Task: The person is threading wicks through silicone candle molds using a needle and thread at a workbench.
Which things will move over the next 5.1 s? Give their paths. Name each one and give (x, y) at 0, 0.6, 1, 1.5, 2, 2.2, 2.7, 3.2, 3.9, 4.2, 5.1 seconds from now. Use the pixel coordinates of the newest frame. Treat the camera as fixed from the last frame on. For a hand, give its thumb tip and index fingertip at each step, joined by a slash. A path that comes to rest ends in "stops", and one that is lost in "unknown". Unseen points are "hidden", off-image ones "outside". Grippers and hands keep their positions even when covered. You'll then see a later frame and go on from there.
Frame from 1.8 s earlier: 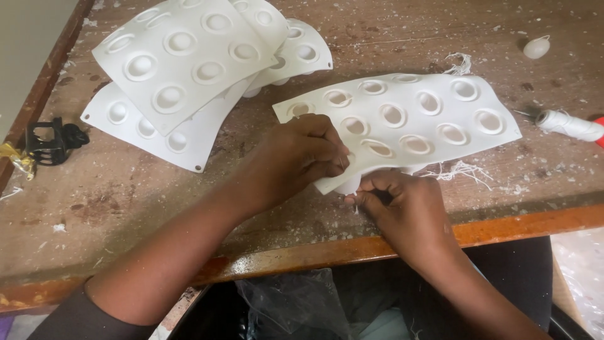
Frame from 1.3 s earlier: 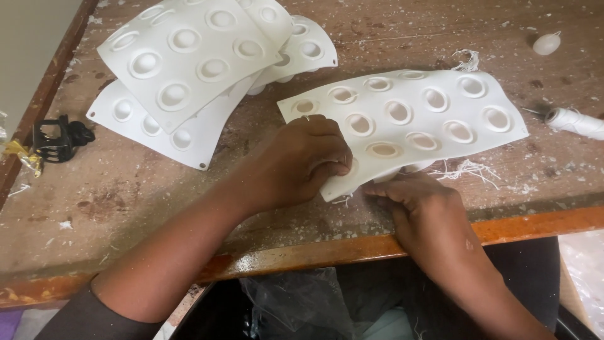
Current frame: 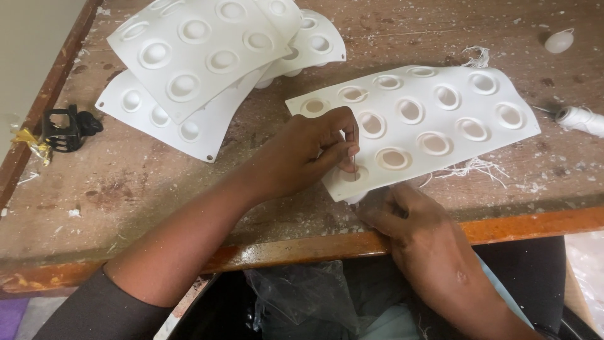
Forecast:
white silicone mold with egg-shaped cavities: (413, 123) (415, 123) (391, 108) stops
long metal needle: (352, 159) (344, 118) (347, 159) (380, 142) (413, 164) (416, 175) (413, 155) (411, 148) (427, 146) (417, 137) (413, 135)
short white wick: hidden hidden hidden hidden (434, 176) (431, 176) (428, 166) (435, 172) (437, 152) (437, 150) (433, 160)
left hand: (352, 144)/(351, 137) (331, 99)/(333, 100) (349, 124)/(349, 126) (372, 150)/(377, 156) (416, 173)/(405, 176) (416, 183)/(405, 184) (415, 170)/(407, 166) (426, 154)/(419, 152) (421, 147)/(431, 145) (424, 145)/(427, 149) (422, 149)/(422, 153)
right hand: (381, 232)/(360, 209) (381, 228)/(362, 205) (461, 190)/(439, 181) (440, 165)/(421, 152) (458, 178)/(454, 165) (463, 175)/(460, 167) (447, 170)/(446, 161) (452, 168)/(459, 142) (450, 159)/(449, 150) (447, 158)/(447, 149) (434, 160)/(442, 151)

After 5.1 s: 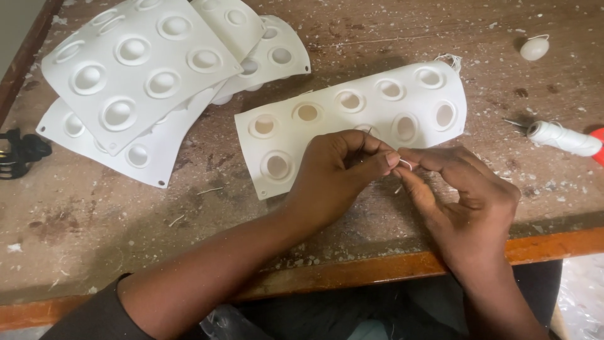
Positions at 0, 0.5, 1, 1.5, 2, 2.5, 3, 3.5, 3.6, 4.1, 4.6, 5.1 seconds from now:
long metal needle: (382, 144) (391, 150) (417, 152) (399, 167) (405, 165) (408, 167) (408, 167) hidden hidden hidden (405, 158) (403, 155)
short white wick: (404, 170) (399, 155) (445, 174) (411, 160) (423, 170) (421, 166) (423, 170) (417, 166) (416, 167) (409, 167) (403, 168) (406, 157)
left hand: (392, 159)/(393, 162) (378, 157)/(394, 164) (404, 164)/(407, 144) (405, 174)/(406, 168) (408, 177)/(406, 173) (409, 180)/(406, 174) (408, 181)/(407, 175) (407, 168)/(415, 156) (407, 170)/(416, 158) (410, 187)/(401, 167) (403, 164)/(395, 145) (407, 163)/(405, 161)
right hand: (405, 170)/(413, 160) (415, 162)/(415, 148) (443, 147)/(444, 146) (428, 159)/(430, 149) (427, 163)/(425, 154) (426, 164)/(427, 155) (427, 165)/(427, 156) (417, 168)/(413, 162) (417, 167)/(414, 162) (408, 172)/(402, 166) (405, 176)/(400, 169) (414, 172)/(413, 166)

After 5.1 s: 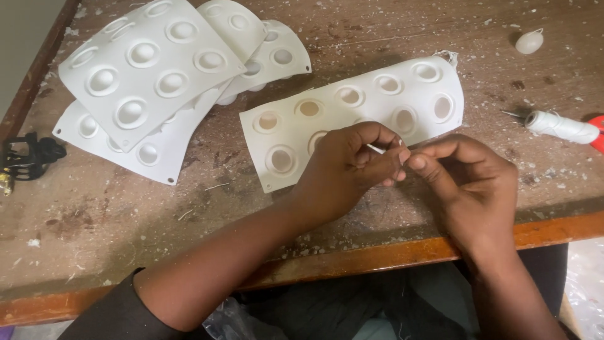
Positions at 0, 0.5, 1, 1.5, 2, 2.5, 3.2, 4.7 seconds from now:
white silicone mold with egg-shaped cavities: (354, 116) (354, 116) (354, 116) (362, 124) (417, 117) (411, 102) (395, 69) (320, 71)
long metal needle: (400, 149) (397, 201) (405, 187) (394, 142) (360, 184) (380, 151) (567, 51) hidden
short white wick: (404, 151) (401, 146) (402, 151) (399, 192) (388, 249) (405, 201) (533, 152) hidden
short white wick: hidden hidden hidden hidden (317, 205) (347, 196) hidden hidden
left hand: (405, 156)/(403, 155) (404, 154)/(405, 165) (395, 158)/(392, 167) (239, 178)/(259, 135) (331, 107)/(326, 128) (352, 204)/(356, 121) (331, 95)/(321, 93) (284, 105)/(248, 68)
right hand: (413, 165)/(411, 160) (419, 149)/(419, 148) (423, 156)/(417, 163) (408, 171)/(411, 168) (389, 232)/(383, 222) (412, 177)/(413, 174) (552, 116)/(548, 121) (444, 24)/(443, 25)

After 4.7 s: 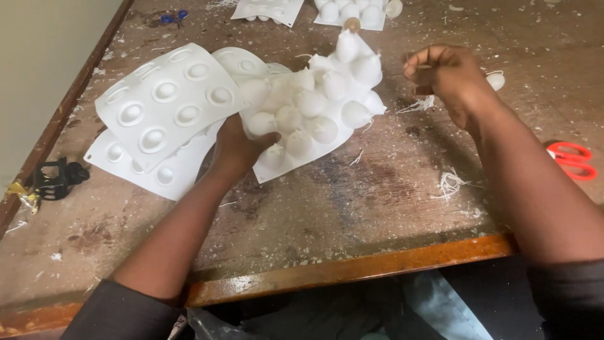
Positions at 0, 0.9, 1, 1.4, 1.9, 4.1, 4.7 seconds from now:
white silicone mold with egg-shaped cavities: (310, 109) (325, 129) (326, 130) (336, 139) (332, 136) outside (107, 234)
white silicone mold with round cavities: (168, 99) (168, 99) (168, 99) (168, 99) (168, 99) (168, 99) (178, 88)
long metal needle: hidden (394, 84) (416, 68) (393, 77) (345, 100) (380, 63) (370, 70)
short white wick: hidden hidden (418, 109) (406, 106) (369, 132) (389, 109) (384, 111)
left hand: (279, 137)/(248, 106) (273, 129)/(260, 114) (269, 126)/(260, 122) (271, 131)/(257, 140) (262, 125)/(261, 122) outside/(35, 126) (212, 129)/(192, 102)
right hand: (410, 71)/(409, 73) (401, 92)/(396, 93) (420, 96)/(414, 97) (404, 91)/(399, 94) (366, 118)/(363, 118) (392, 91)/(394, 95) (385, 93)/(388, 98)

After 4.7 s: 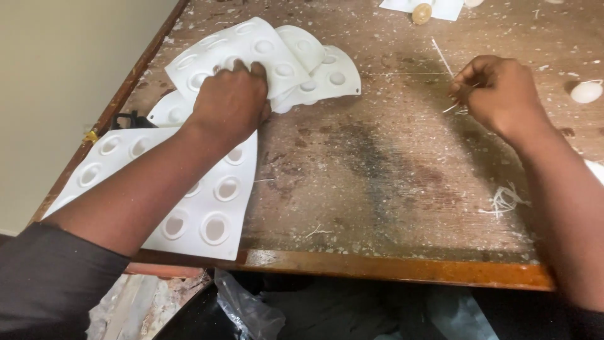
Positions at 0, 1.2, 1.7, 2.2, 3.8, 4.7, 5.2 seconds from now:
white silicone mold with round cavities: (238, 59) (357, 125) (487, 136) (569, 135) (595, 145) stops
off-white silicone mold with small cavities: (293, 61) (256, 74) (267, 91) (341, 139) outside outside outside
white silicone mold with small round cavities: (269, 99) (269, 99) (269, 99) (336, 108) (363, 148) (365, 156) (357, 155)
long metal needle: (444, 59) (426, 107) (521, 86) outside hidden (462, 188) (457, 188)
short white wick: (451, 108) hidden hidden hidden hidden (489, 249) (484, 247)
left hand: (264, 105)/(249, 74) (258, 78)/(254, 40) (261, 62)/(234, 67) (349, 108)/(324, 89) (415, 207)/(427, 187) (430, 138)/(431, 144) (426, 139)/(428, 144)
right hand: (457, 87)/(458, 94) (445, 121)/(440, 125) (542, 120)/(539, 119) (577, 97)/(567, 85) outside (478, 226)/(468, 209) (472, 227)/(464, 209)

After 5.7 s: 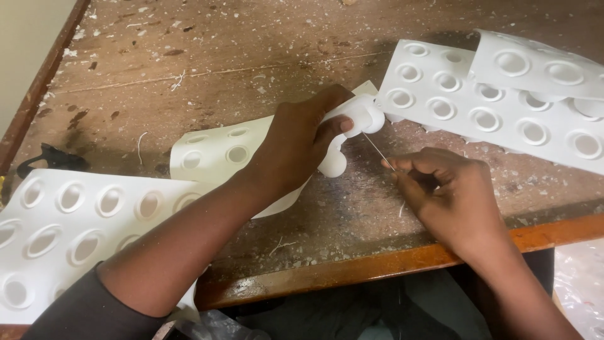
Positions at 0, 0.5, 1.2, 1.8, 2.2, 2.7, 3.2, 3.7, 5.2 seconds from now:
white silicone mold with small round cavities: (269, 151) (264, 155) (279, 151) (284, 153) stops
long metal needle: (379, 152) (368, 137) (369, 131) (383, 146) (376, 157) (418, 112) (415, 154) hidden (381, 189)
short white wick: (401, 208) (388, 194) (379, 197) (384, 203) (378, 174) (390, 185) (390, 185) hidden hidden
left hand: (353, 121)/(352, 103) (347, 119)/(346, 100) (357, 167)/(371, 137) (354, 181)/(383, 159) (344, 204)/(378, 181) (345, 203)/(378, 184) (391, 190)/(410, 165) (402, 191)/(419, 191) (386, 174)/(387, 171)
right hand: (399, 180)/(389, 165) (387, 157)/(379, 150) (401, 155)/(394, 151) (390, 141)/(385, 137) (385, 146)/(379, 143) (446, 80)/(448, 83) (427, 151)/(426, 146) (425, 155)/(415, 158) (403, 187)/(402, 174)

